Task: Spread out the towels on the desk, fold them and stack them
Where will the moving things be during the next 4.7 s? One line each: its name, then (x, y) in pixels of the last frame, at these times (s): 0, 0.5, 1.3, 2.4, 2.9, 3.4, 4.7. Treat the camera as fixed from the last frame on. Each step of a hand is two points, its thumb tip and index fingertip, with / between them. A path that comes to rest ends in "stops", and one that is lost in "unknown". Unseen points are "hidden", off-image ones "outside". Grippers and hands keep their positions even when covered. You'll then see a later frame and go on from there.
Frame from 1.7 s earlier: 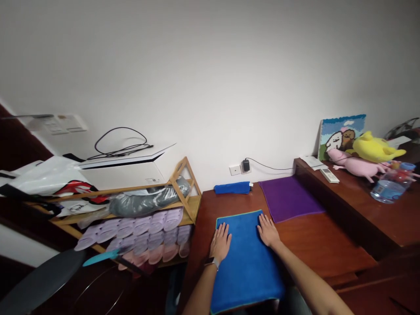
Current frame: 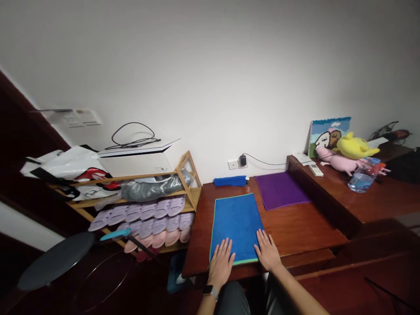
blue towel with green trim: (238, 227) (238, 230) (271, 275) (282, 183) (282, 187) stops
royal blue towel with white tag: (230, 181) (230, 181) (230, 181) (230, 181) (230, 181) (230, 181) (239, 244)
left hand: (233, 255)/(233, 240) (212, 272)/(219, 264) (227, 231)/(226, 228) (269, 200)/(273, 203) (260, 217)/(264, 211) (221, 223)/(224, 217) (262, 248)/(260, 249)
right hand: (255, 245)/(256, 232) (268, 264)/(259, 254) (331, 229)/(321, 220) (309, 197)/(303, 195) (310, 208)/(306, 203) (243, 194)/(240, 191) (263, 249)/(256, 246)

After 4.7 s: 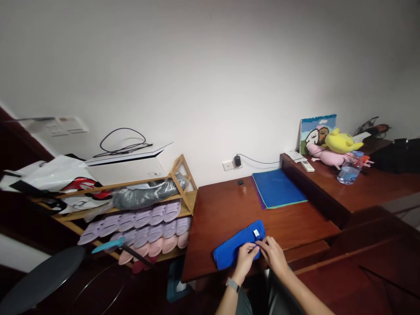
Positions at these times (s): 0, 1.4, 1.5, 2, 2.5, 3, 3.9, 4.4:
royal blue towel with white tag: (238, 244) (259, 278) (260, 272) (255, 242) (241, 193) (247, 228) (244, 237) (247, 240)
left hand: (260, 246)/(258, 247) (252, 248)/(254, 259) (237, 244)/(238, 254) (176, 227)/(176, 227) (170, 192)/(169, 193) (192, 261)/(195, 258) (188, 283)/(192, 278) (192, 276)/(196, 271)
right hand: (261, 246)/(255, 244) (264, 255)/(263, 253) (276, 245)/(276, 244) (336, 204)/(336, 203) (308, 172)/(309, 172) (312, 233)/(311, 233) (300, 233)/(296, 230) (289, 235)/(286, 227)

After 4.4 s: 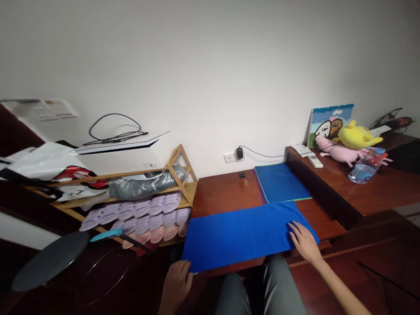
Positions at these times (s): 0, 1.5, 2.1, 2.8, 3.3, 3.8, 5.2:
left hand: (189, 268)/(194, 263) (200, 223)/(200, 216) (194, 210)/(196, 211) (204, 216)/(202, 208) (228, 214)/(229, 205) (203, 221)/(199, 213) (199, 248)/(196, 236)
right hand: (290, 233)/(287, 223) (288, 208)/(287, 202) (288, 195)/(287, 195) (275, 201)/(274, 194) (254, 207)/(254, 197) (284, 201)/(285, 194) (287, 226)/(288, 216)

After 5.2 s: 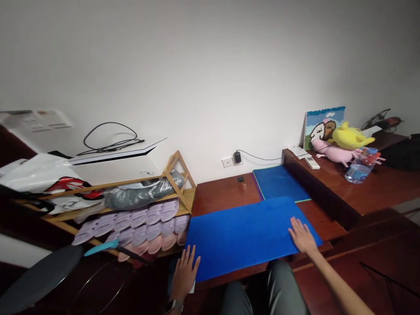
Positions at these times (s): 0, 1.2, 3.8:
left hand: (199, 257)/(196, 245) (225, 230)/(224, 220) (322, 248)/(329, 238)
right hand: (288, 229)/(289, 219) (255, 221)/(255, 211) (291, 200)/(289, 196)

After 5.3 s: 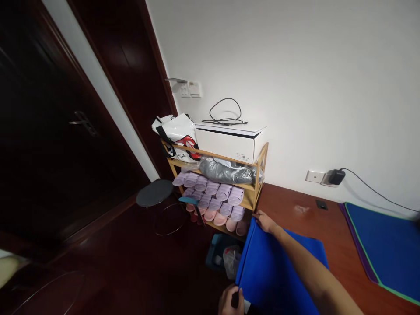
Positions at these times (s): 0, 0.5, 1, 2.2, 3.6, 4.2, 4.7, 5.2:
royal blue towel with white tag: (276, 274) (279, 269) (313, 258) outside (313, 278) stops
left hand: (239, 286)/(240, 288) (240, 282)/(238, 282) (275, 257)/(261, 246) (347, 310)/(324, 283) (301, 284)/(302, 263) (296, 253)/(292, 237) (301, 238)/(298, 224) (291, 225)/(288, 215)
right hand: (257, 220)/(251, 218) (264, 214)/(259, 214) (403, 241)/(380, 233) unknown

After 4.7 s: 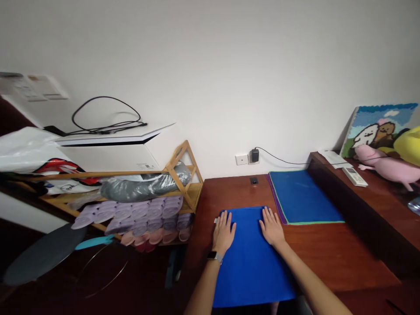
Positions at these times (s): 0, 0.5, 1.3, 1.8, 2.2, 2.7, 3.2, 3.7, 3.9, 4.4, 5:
left hand: (236, 225)/(233, 213) (228, 216)/(227, 207) (246, 235)/(247, 220) (229, 253)/(226, 243) (240, 236)/(242, 226) (229, 249)/(223, 237) (237, 226)/(236, 214) (243, 227)/(242, 215) (263, 220)/(264, 210) (220, 218)/(220, 209) (253, 224)/(250, 212)
right hand: (259, 221)/(262, 210) (258, 211)/(260, 202) (258, 225)/(260, 213) (262, 242)/(266, 228) (260, 254)/(266, 239) (260, 224)/(260, 211) (261, 218)/(262, 207) (260, 222)/(263, 210) stops

